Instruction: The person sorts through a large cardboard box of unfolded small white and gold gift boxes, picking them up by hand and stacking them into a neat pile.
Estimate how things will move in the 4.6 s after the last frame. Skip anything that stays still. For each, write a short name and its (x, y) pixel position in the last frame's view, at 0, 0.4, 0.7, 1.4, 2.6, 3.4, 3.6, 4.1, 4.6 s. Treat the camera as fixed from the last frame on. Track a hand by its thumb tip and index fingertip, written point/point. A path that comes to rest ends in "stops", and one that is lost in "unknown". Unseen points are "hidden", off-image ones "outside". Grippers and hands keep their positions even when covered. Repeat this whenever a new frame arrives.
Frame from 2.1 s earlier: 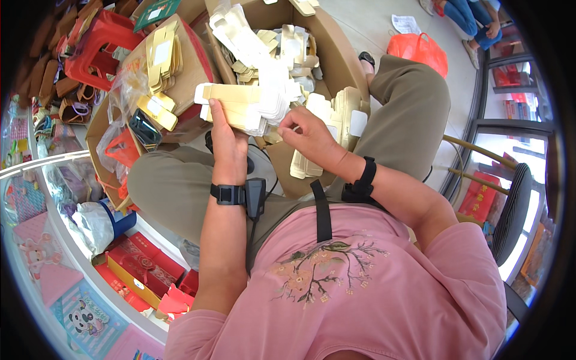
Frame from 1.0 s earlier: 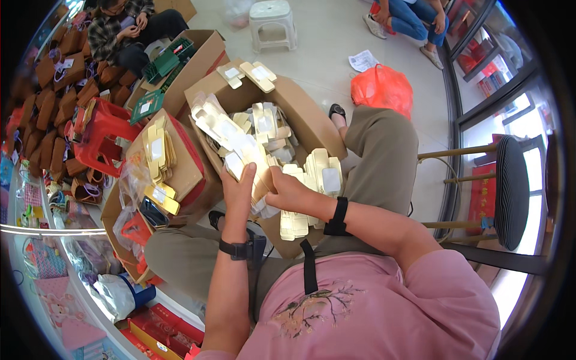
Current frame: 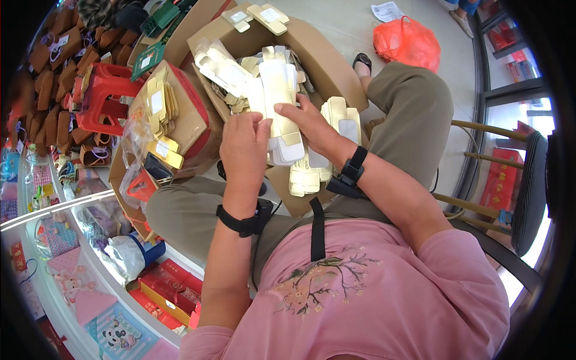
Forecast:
stack of flat white and gold gift boxes: (278, 110) (275, 106) (276, 106) (286, 98) (337, 83) (346, 79) (350, 79) (356, 77) (363, 66)
large open cardboard box of gift box blanks: (277, 94) (277, 94) (277, 94) (277, 94) (273, 96) (281, 80) (287, 75) (302, 58) (296, 50)
left hand: (266, 123)/(255, 119) (267, 125)/(260, 130) (269, 124)/(264, 129) (289, 149)/(285, 131) (254, 154)/(244, 150) (250, 128)/(240, 121) (246, 113)/(239, 109) (248, 78)/(241, 72) (313, 117)/(306, 94)
right hand: (278, 108)/(280, 102) (275, 110)/(295, 93) (274, 109)/(294, 94) (296, 86)/(278, 89) (354, 68)/(336, 67) (363, 68)/(346, 67) (368, 67)/(352, 65) (374, 64)/(357, 63) (386, 54)/(368, 48)

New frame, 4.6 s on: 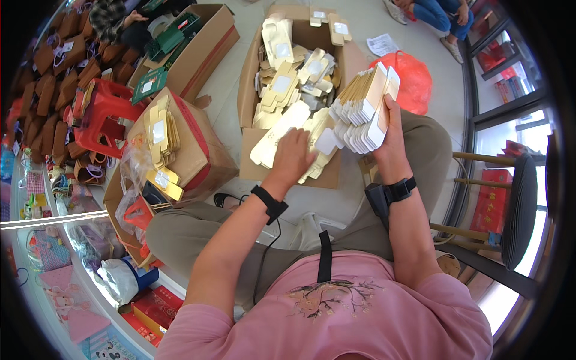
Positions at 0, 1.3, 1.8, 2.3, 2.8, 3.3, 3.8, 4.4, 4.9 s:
stack of flat white and gold gift boxes: (365, 109) (451, 103) (431, 110) (424, 116) (420, 119) (414, 123) stops
large open cardboard box of gift box blanks: (299, 88) (302, 92) (294, 93) (291, 93) (299, 85) (300, 72) stops
left hand: (315, 157)/(308, 134) (333, 131)/(333, 116) (309, 152)/(316, 126) (312, 148)/(315, 129) (316, 147)/(318, 134) (307, 132)/(312, 116) (273, 133)/(284, 118) (265, 128)/(286, 105) (280, 130)/(290, 105)
right hand: (388, 97)/(370, 90) (470, 98)/(458, 88) (449, 104)/(436, 97) (439, 109)/(427, 104) (433, 115)/(423, 109) (428, 116)/(419, 111) unknown

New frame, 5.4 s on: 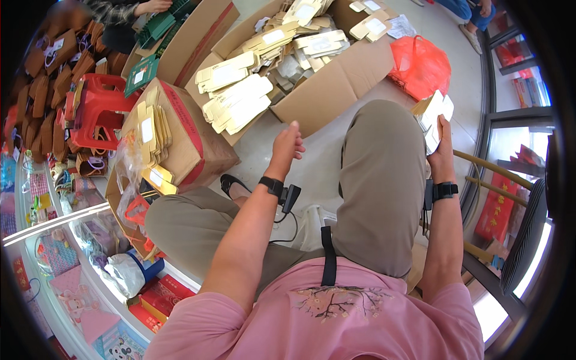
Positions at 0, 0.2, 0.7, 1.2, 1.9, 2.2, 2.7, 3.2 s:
large open cardboard box of gift box blanks: (295, 58) (295, 58) (287, 60) (286, 59) (283, 69) (282, 70) stops
left hand: (298, 128)/(299, 135) (253, 136)/(258, 132) (237, 130)/(243, 128) (235, 127)/(242, 126) (230, 142)/(237, 141) (228, 144)/(235, 143) (226, 148)/(233, 147) (222, 149)/(230, 149)
right hand: (441, 116)/(430, 109) (437, 115)/(426, 108) (438, 112)/(426, 103) (437, 110)/(425, 103) (435, 109)/(424, 103) (433, 108)/(420, 103) (431, 112)/(419, 107) (427, 111)/(414, 106)

